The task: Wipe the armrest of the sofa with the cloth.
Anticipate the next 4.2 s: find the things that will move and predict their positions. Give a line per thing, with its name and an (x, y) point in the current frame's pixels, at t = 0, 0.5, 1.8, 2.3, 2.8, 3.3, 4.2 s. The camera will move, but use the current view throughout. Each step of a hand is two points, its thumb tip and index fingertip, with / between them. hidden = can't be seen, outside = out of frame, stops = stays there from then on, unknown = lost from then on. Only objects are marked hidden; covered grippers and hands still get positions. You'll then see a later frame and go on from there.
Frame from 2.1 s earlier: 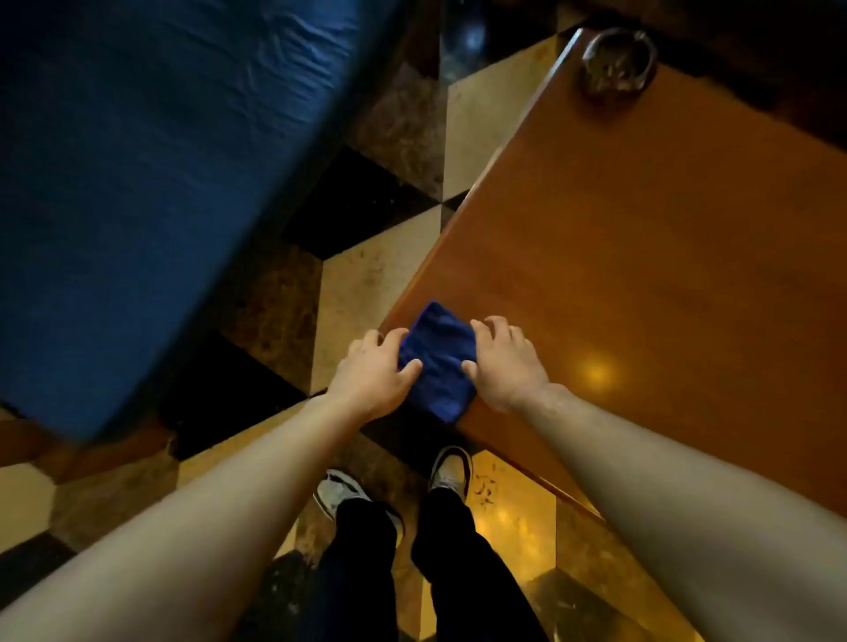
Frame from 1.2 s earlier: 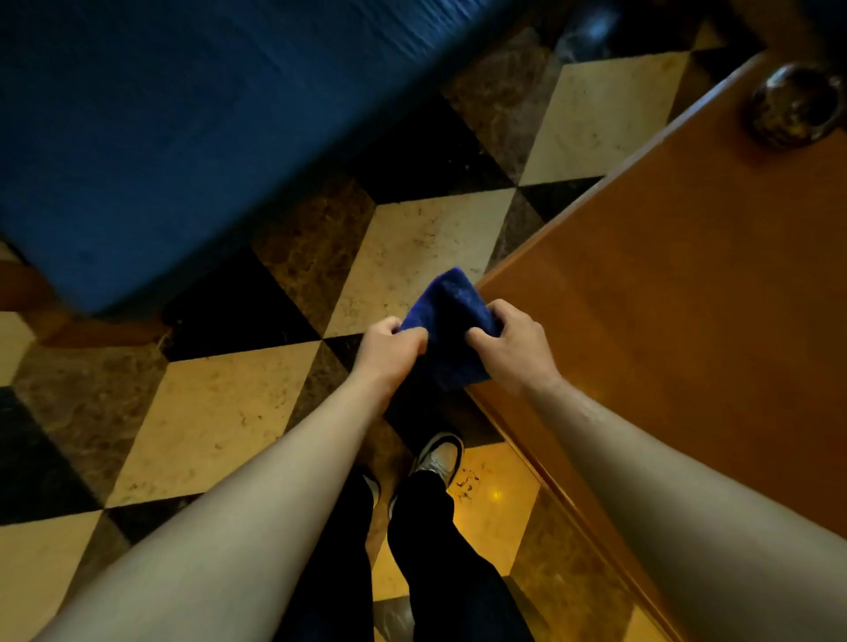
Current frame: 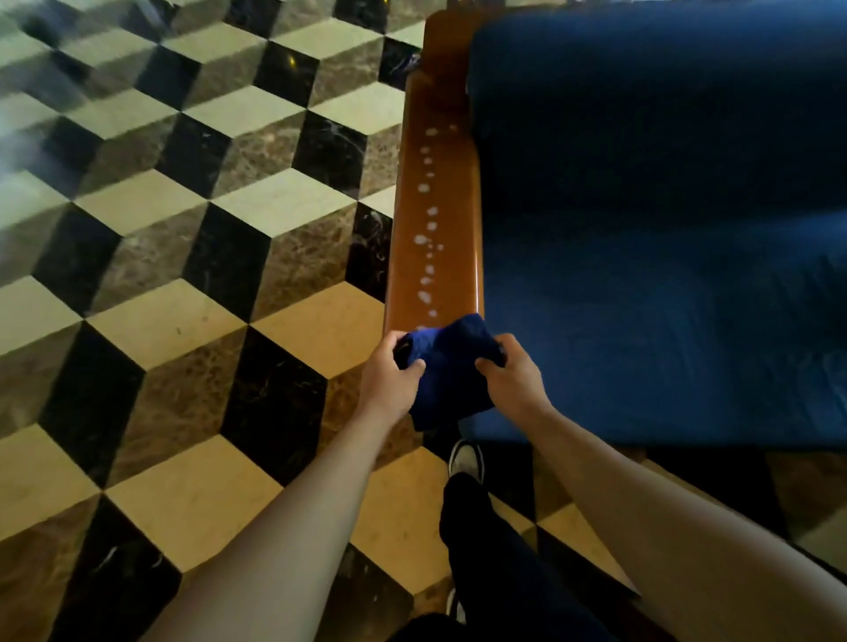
dark blue cloth: (449, 369) (444, 347) (400, 327) (413, 349) (464, 252) (415, 284) (460, 202)
left hand: (422, 356)/(419, 340) (426, 339)/(410, 322) (358, 285)/(374, 310) (375, 288)/(393, 315) (375, 261)/(390, 290) (377, 232)/(395, 257) (388, 197)/(403, 224)
right hand: (483, 356)/(484, 347) (460, 345)/(486, 324) (374, 334)/(383, 292) (387, 353)/(436, 320) (459, 232)/(486, 254) (386, 291)/(409, 255) (455, 183)/(489, 214)

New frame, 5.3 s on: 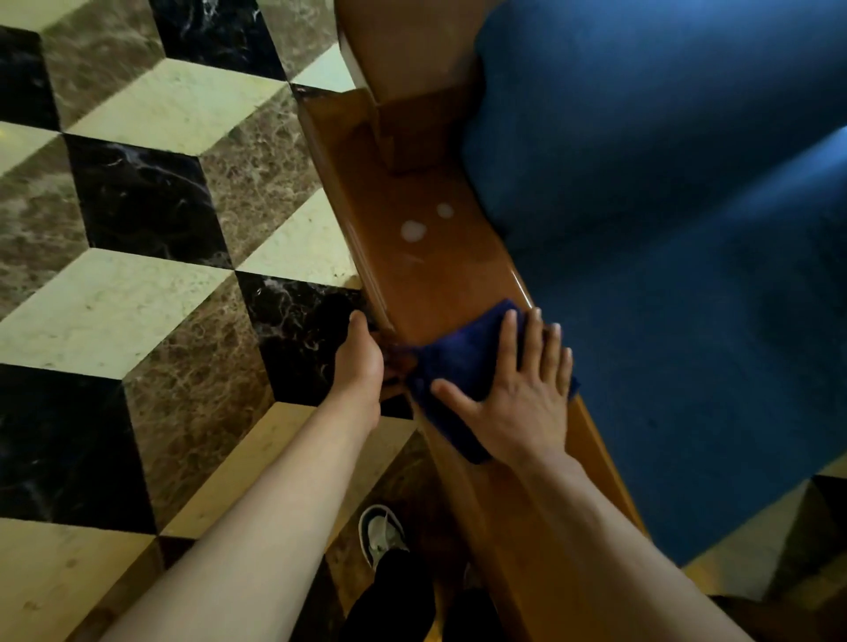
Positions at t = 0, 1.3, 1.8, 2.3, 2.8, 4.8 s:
dark blue cloth: (474, 376) (433, 221) (380, 239) (323, 116) (406, 272) (446, 404)
left hand: (355, 312)/(397, 334) (311, 186)/(348, 218) (299, 166)/(348, 207) (277, 124)/(319, 155) (348, 285)/(389, 317) (357, 250)/(384, 286)
right hand: (438, 378)/(516, 315) (391, 215)/(422, 187) (341, 253)/(359, 205) (312, 134)/(319, 87) (368, 288)/(399, 236) (450, 362)/(414, 382)

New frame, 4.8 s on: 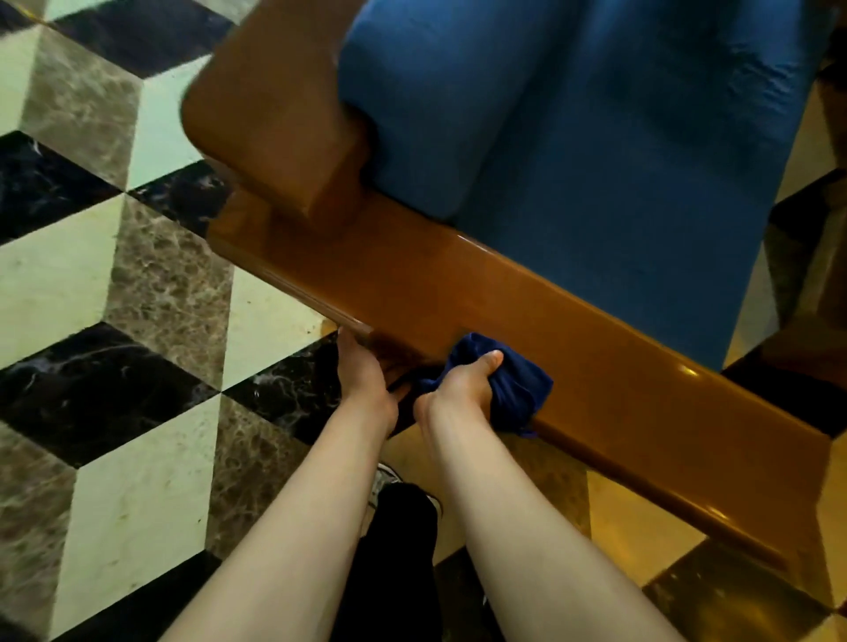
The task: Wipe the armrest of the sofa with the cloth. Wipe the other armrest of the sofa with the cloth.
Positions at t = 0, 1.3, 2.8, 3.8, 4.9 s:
dark blue cloth: (500, 381) outside outside outside outside
left hand: (348, 322)/(385, 329) outside outside outside outside
right hand: (482, 350)/(460, 382) outside outside outside outside

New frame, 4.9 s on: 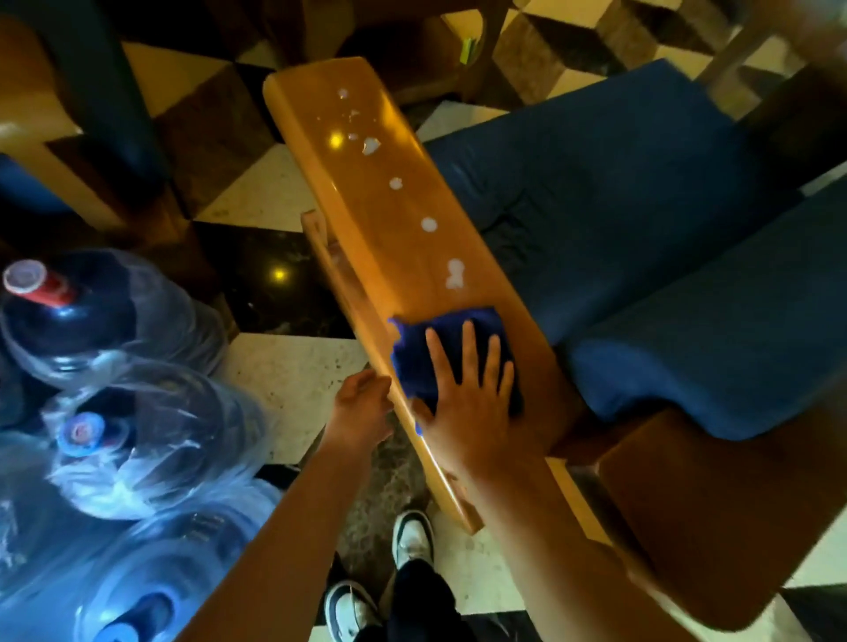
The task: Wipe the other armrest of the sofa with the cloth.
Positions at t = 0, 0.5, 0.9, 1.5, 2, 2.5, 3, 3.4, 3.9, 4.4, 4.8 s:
dark blue cloth: (451, 364) (451, 266) (464, 303) (376, 239) (402, 173) (372, 205) (344, 191) (345, 101) (365, 154) (333, 162) (386, 234)
left hand: (385, 380)/(384, 368) (375, 294)/(393, 312) (325, 249)/(361, 271) (296, 219)/(333, 238) (309, 218)/(342, 242) (290, 179)/(327, 199) (251, 142)/(296, 174) (263, 127)/(297, 160) (257, 111)/(292, 139) (261, 140)/(300, 177) (309, 202)/(343, 238)
right hand: (410, 400)/(438, 341) (451, 247)/(483, 239) (449, 304)/(478, 276) (347, 279)/(341, 222) (398, 159)/(419, 154) (337, 241)/(331, 190) (323, 223)/(321, 173) (324, 87)/(351, 77) (334, 174)/(341, 139) (316, 215)/(302, 160) (342, 263)/(363, 202)

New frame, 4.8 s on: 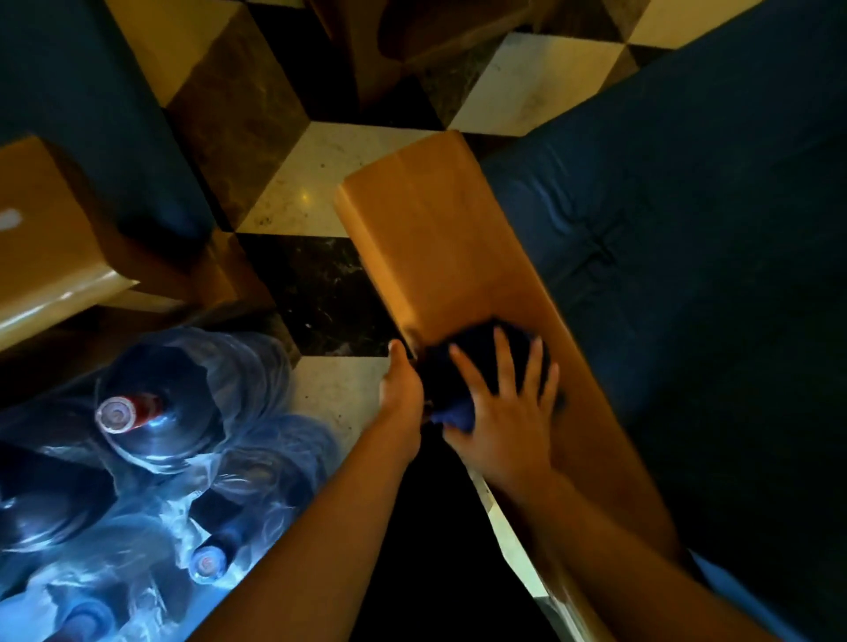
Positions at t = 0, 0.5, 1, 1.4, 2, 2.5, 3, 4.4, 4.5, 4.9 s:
dark blue cloth: (483, 377) (518, 269) (172, 291) (25, 287) (71, 275) outside (30, 185) outside outside outside
left hand: (390, 333)/(426, 356) (367, 297)/(404, 322) (165, 271)/(173, 270) outside (78, 324)/(91, 330) outside/(8, 381) outside/(7, 338) outside outside outside
right hand: (434, 411)/(453, 334) (506, 294)/(530, 266) (164, 304)/(159, 243) (5, 233)/(29, 235) (67, 307)/(10, 287) outside (29, 218)/outside outside outside outside

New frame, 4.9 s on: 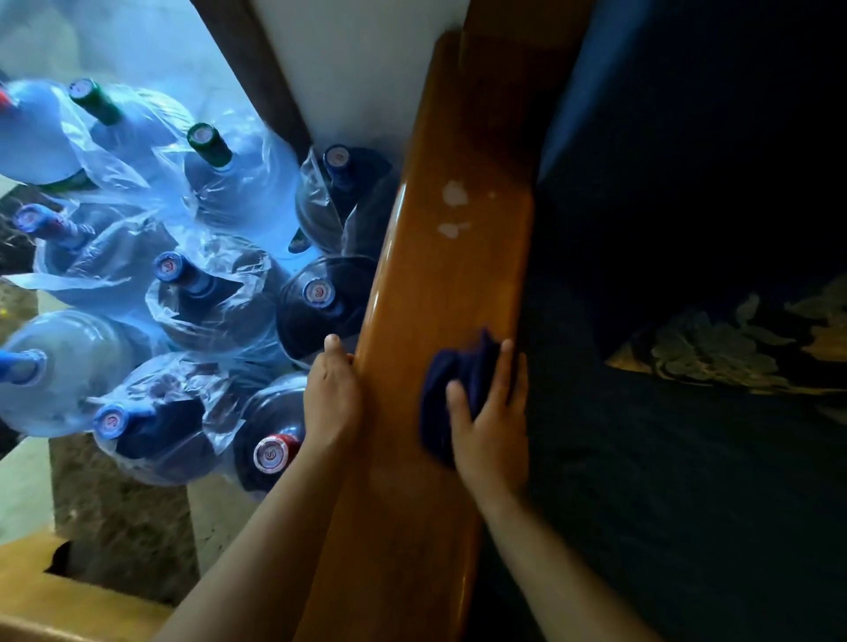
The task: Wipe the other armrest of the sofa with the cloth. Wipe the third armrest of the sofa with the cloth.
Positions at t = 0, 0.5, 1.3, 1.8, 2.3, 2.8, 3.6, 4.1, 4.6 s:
dark blue cloth: (458, 394) (424, 216) (415, 224) (404, 201) (389, 301) (334, 521) (412, 639) outside outside
left hand: (326, 331)/(362, 360) (335, 258)/(362, 272) (330, 239)/(365, 258) (334, 267)/(375, 293) (304, 388)/(343, 420) (236, 542)/(292, 570) outside outside outside
right hand: (454, 383)/(501, 347) (375, 230)/(380, 205) (393, 214)/(395, 180) (385, 209)/(387, 198) (358, 351)/(368, 331) (298, 563)/(321, 533) outside/(447, 610) outside outside

